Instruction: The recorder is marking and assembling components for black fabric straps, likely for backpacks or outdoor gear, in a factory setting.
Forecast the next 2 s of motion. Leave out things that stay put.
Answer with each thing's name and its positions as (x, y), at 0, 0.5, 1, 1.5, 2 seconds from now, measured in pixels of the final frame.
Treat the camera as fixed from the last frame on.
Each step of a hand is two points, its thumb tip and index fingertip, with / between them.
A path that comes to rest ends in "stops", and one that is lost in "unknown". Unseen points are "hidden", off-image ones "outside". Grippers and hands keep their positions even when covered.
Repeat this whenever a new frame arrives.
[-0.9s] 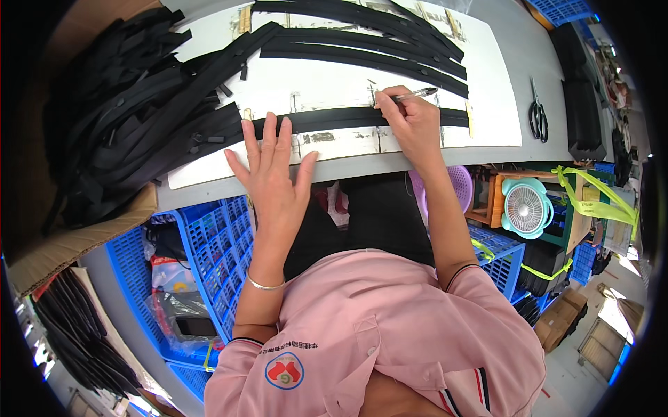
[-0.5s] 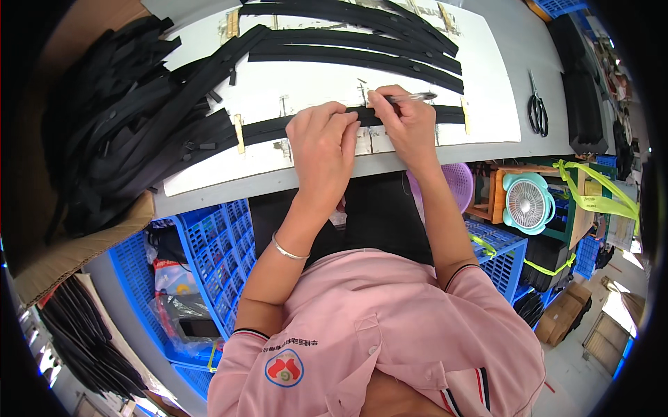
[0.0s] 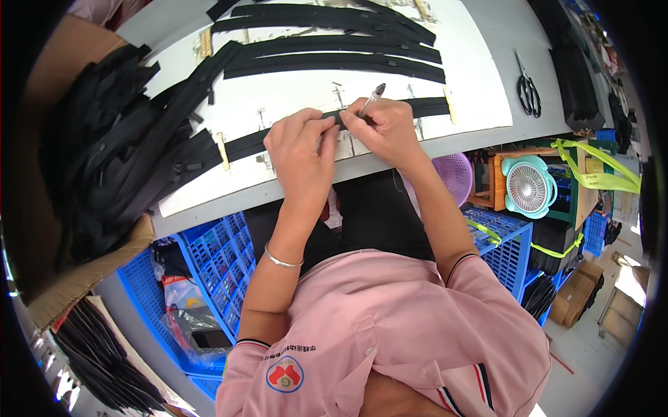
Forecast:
marking pen: (369, 102) (446, 90) (431, 92) (452, 87) (470, 84)
left hand: (334, 131)/(330, 123) (355, 127)/(355, 118) (404, 115)/(403, 108) (409, 114)/(403, 112) (408, 118)/(396, 91)
right hand: (349, 115)/(353, 117) (420, 88)/(414, 91) (410, 90)/(409, 92) (416, 98)/(414, 103) (447, 78)/(440, 81)

